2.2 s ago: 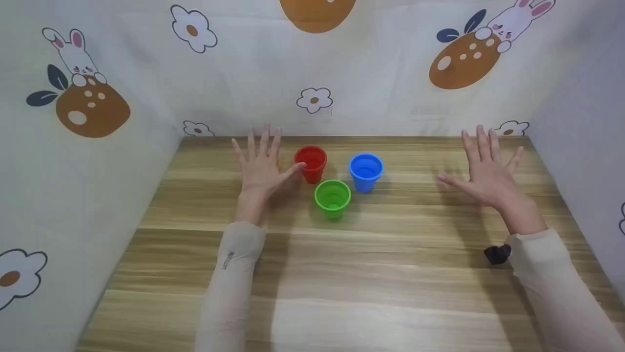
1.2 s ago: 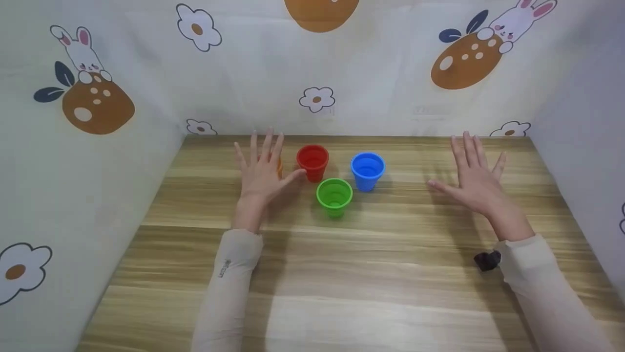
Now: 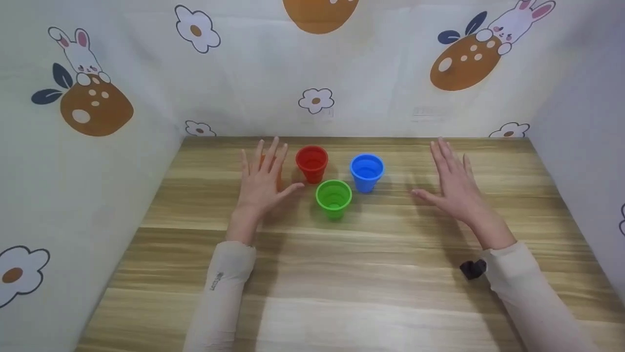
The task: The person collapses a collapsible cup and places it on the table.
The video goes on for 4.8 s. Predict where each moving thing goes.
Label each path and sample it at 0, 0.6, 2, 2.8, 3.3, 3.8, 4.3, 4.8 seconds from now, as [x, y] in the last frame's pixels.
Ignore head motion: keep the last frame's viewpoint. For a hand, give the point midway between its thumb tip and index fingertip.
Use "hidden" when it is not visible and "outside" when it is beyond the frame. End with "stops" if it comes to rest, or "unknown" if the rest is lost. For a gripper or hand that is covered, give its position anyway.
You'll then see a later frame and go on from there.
left hand: [291, 167] [294, 173] [305, 187] [312, 193] [315, 196] stops

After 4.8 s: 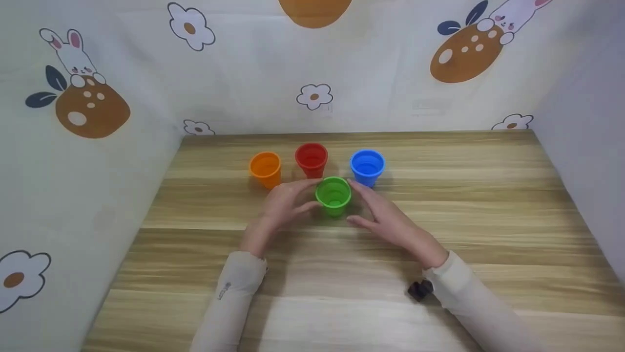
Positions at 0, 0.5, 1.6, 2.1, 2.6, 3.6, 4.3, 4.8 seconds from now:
green collapsible cup: [333, 196] [334, 195] [342, 194] [344, 195] [349, 199] [358, 204] [359, 210] [360, 211]
left hand: [317, 195] [318, 193] [326, 192] [329, 190] [336, 190] [345, 196] [352, 201] [354, 201]
right hand: [344, 202] [345, 199] [353, 196] [356, 196] [357, 196] [363, 202] stops

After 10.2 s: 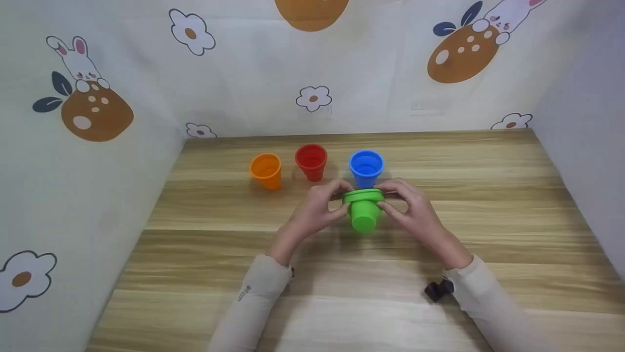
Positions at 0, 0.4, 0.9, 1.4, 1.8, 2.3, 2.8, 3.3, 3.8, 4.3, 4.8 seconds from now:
left hand: [348, 202] [349, 204] [351, 204] [358, 205] [360, 205] [358, 204] [355, 202] [355, 198] [354, 194] [357, 194] [363, 200]

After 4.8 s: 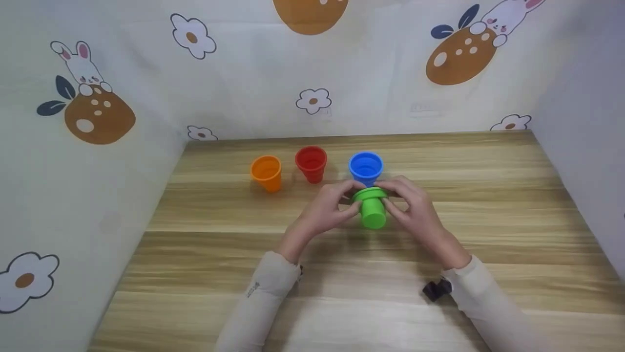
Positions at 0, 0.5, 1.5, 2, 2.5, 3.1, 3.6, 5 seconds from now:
green collapsible cup: [372, 206] [369, 203] [369, 197] [372, 195] [373, 196] [369, 201] [367, 194] [374, 196]
left hand: [362, 201] [359, 197] [355, 190] [357, 190] [358, 194] [358, 191] [351, 184] [358, 190]

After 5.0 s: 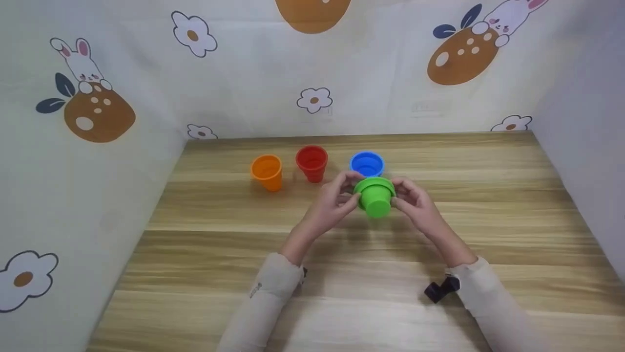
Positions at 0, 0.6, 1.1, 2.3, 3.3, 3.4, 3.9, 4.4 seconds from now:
left hand: [359, 189] [363, 202] [360, 205] [359, 200] stops
right hand: [383, 195] [376, 204] [374, 205] [373, 201] [373, 202] [373, 202] stops

